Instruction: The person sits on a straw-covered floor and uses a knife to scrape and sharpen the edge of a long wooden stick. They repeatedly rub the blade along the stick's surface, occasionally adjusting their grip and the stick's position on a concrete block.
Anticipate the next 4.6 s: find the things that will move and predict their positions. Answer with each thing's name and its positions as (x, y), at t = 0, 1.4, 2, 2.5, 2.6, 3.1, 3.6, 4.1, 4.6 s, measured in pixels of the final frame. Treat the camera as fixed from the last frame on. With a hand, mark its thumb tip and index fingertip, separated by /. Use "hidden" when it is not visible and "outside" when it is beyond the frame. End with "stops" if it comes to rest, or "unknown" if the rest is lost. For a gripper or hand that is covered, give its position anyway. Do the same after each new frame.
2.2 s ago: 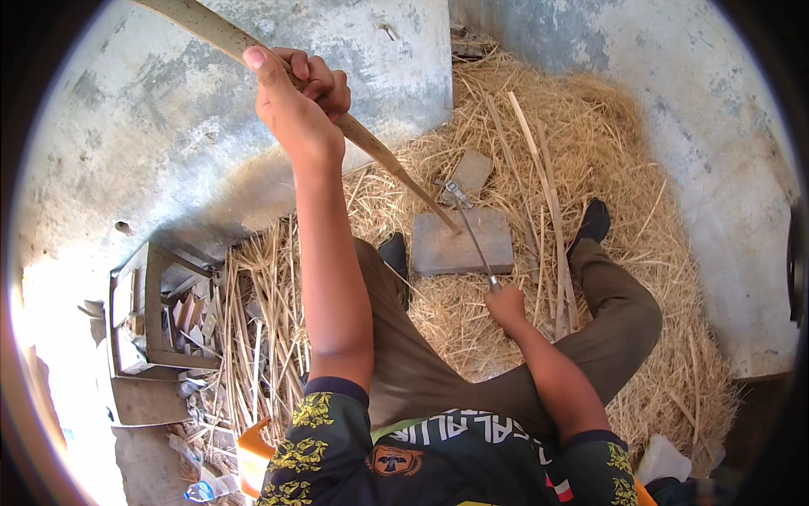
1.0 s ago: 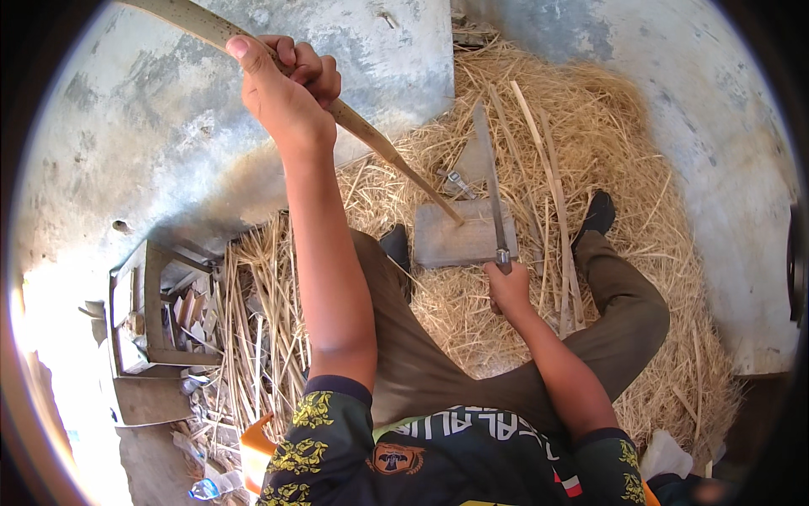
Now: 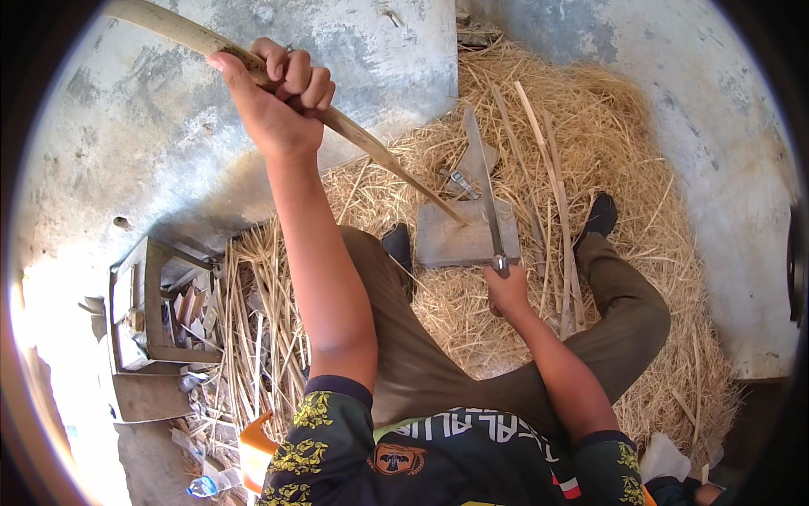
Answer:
long bamboo stick: (336, 121) (342, 124) (349, 123) (350, 120) (357, 118) (376, 125) (354, 127) (354, 124) (379, 126)
long knife with wooden handle: (489, 206) (488, 191) (495, 181) (481, 171) (483, 166) (467, 174) (460, 177) (450, 222) (454, 212)
left hand: (203, 66)/(274, 76) (211, 58)/(287, 78) (225, 47)/(304, 70) (358, 24)/(352, 32) (380, 38)/(370, 30) (411, 60)/(399, 50) (374, 47)/(368, 63) (347, 26)/(335, 71) (366, 14)/(356, 73)
right hand: (485, 271)/(488, 287) (490, 268)/(496, 283) (487, 269)/(492, 279) (481, 271)/(489, 285) (480, 276)/(489, 289) (471, 291)/(484, 303) (472, 291)/(484, 304) (472, 287)/(483, 299) (484, 277)/(491, 289)

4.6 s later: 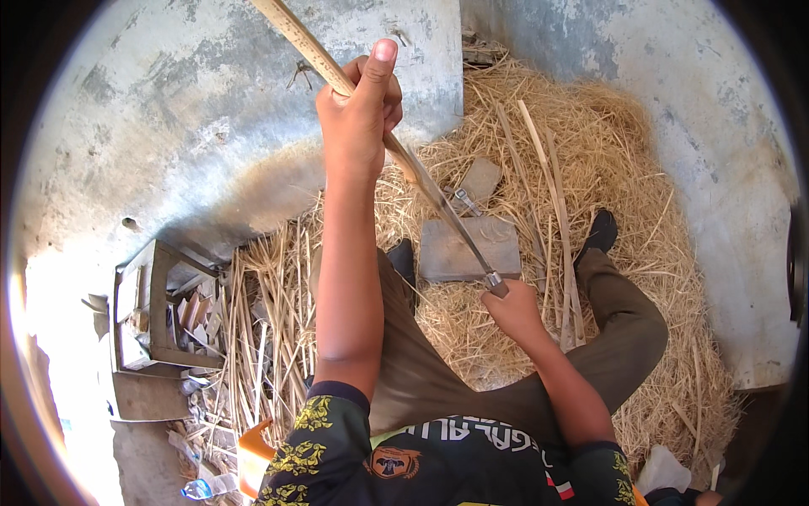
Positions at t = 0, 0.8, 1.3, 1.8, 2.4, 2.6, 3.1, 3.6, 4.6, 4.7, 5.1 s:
long bamboo stick: (392, 144) (392, 153) (393, 160) (399, 164) (392, 155) (392, 151) stops
long knife with wooden handle: (459, 228) (462, 236) (462, 235) (465, 234) (498, 198) (508, 212) (518, 236) (517, 247) (512, 250) stops
left hand: (382, 40)/(371, 94) (282, 68)/(356, 95) (288, 64)/(361, 96) (296, 60)/(368, 93) (283, 67)/(355, 90) (281, 68)/(352, 89) stops
right hand: (487, 291)/(493, 303) (485, 287)/(492, 297) (483, 288)/(491, 296) (484, 284)/(491, 291) (490, 268)/(498, 287) (491, 269)/(498, 285) (491, 270)/(499, 285) (496, 268)/(501, 287) (488, 272)/(490, 286) stops

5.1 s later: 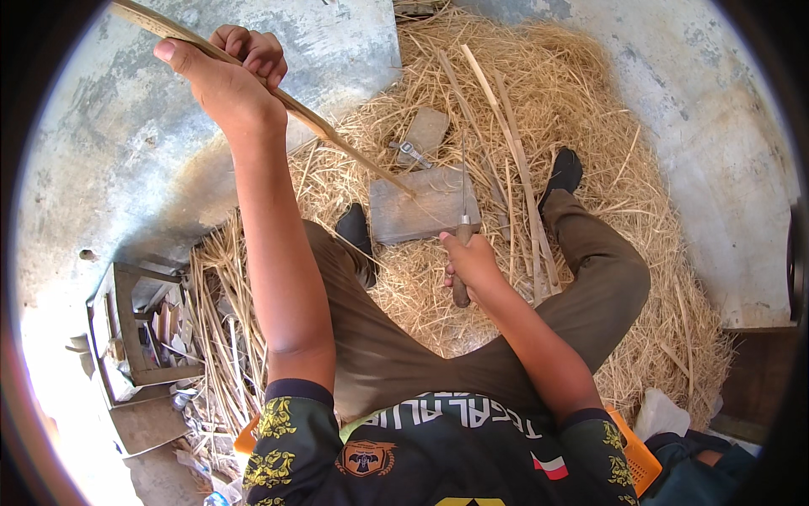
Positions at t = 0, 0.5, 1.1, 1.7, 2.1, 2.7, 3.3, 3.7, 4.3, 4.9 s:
long bamboo stick: (295, 110) (293, 109) (342, 103) (356, 107) (360, 105) (339, 105) (316, 106) (309, 109) (297, 110) (296, 113)
long knife with wooden handle: (464, 202) (451, 175) (435, 110) (421, 106) (450, 121) (412, 193) (433, 176) (404, 185) (405, 175) (402, 187)
right hand: (442, 234)/(448, 249) (444, 230)/(456, 236) (451, 231)/(475, 211) (449, 232)/(466, 218) (446, 223)/(458, 236) (434, 250)/(446, 261) (441, 238)/(447, 252) (433, 247)/(445, 259) (430, 252)/(439, 264) (431, 255)/(441, 266)

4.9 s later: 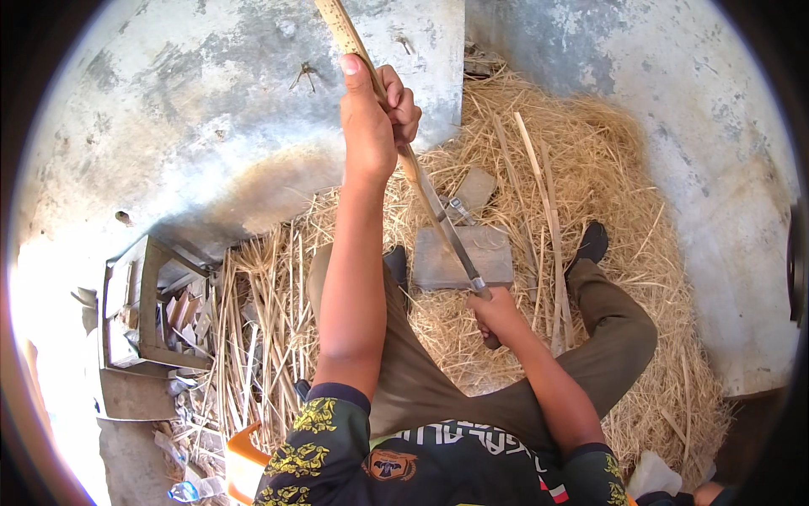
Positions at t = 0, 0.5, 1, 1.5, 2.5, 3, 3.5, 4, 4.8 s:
long knife with wooden handle: (454, 238) (471, 229) (479, 238) (488, 237) (459, 248) (477, 240) (473, 199) (459, 234) (463, 209)
right hand: (469, 303)/(476, 314) (477, 290)/(485, 298) (480, 291)/(494, 302) (482, 287)/(495, 302) (474, 299)/(485, 310) (474, 289)/(481, 300) (475, 279)/(481, 292) (466, 294)/(473, 307) (474, 282)/(481, 293)

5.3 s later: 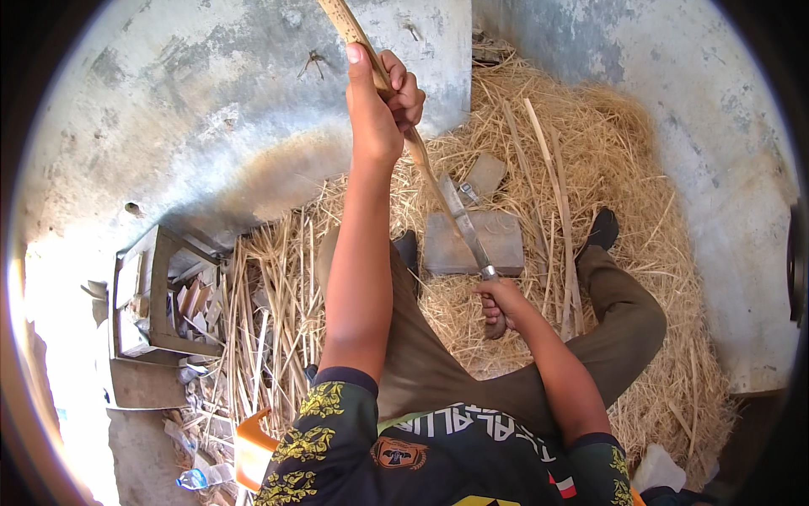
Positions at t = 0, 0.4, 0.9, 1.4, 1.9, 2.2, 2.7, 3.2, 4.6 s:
long bamboo stick: (413, 140) (398, 142) (399, 140) (399, 139) (392, 142) (402, 137) (396, 136) (378, 138) (390, 131)
long knife with wooden handle: (471, 240) (486, 224) (498, 196) (473, 242) (467, 243) (483, 215) (472, 245) (473, 251) (474, 203)
left hand: (340, 47)/(390, 86) (323, 53)/(373, 88) (322, 56)/(372, 89) (335, 54)/(384, 91) (317, 56)/(370, 89) (329, 49)/(378, 82) (318, 53)/(368, 84) (298, 66)/(349, 90) (309, 57)/(359, 82)
right hand: (477, 288)/(483, 299) (481, 279)/(489, 289) (488, 266)/(498, 285) (478, 289)/(488, 295) (488, 295)/(494, 304) (485, 276)/(493, 288) (476, 293)/(485, 301) (488, 287)/(495, 298) (482, 272)/(485, 274)

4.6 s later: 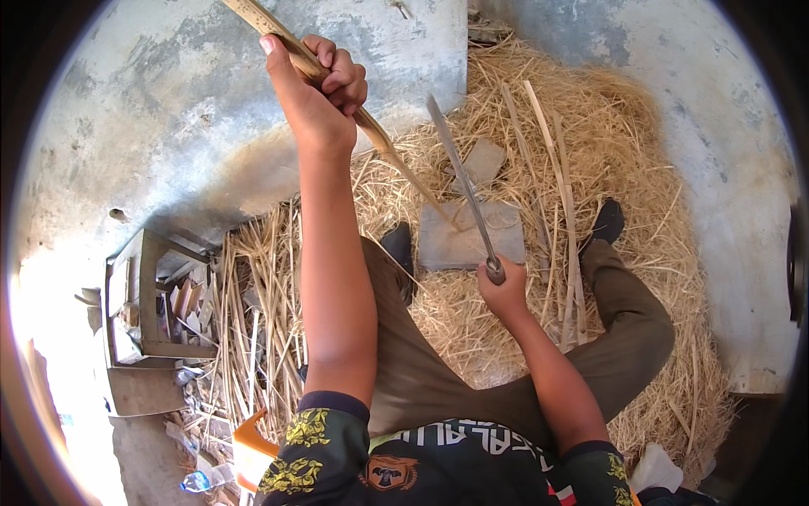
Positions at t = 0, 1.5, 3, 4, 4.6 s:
long bamboo stick: (365, 121) (367, 123) (350, 133) (366, 138) (373, 136)
long knife with wooden handle: (469, 194) (477, 255) (484, 263) (484, 225) (483, 249)
left hand: (262, 42)/(326, 65) (274, 36)/(329, 60) (248, 52)/(307, 72) (255, 44)/(317, 74) (263, 39)/(327, 71)
right hand: (479, 270)/(482, 271) (483, 296)/(490, 305) (505, 305)/(509, 311) (491, 284)/(499, 294) (490, 298)/(496, 307)

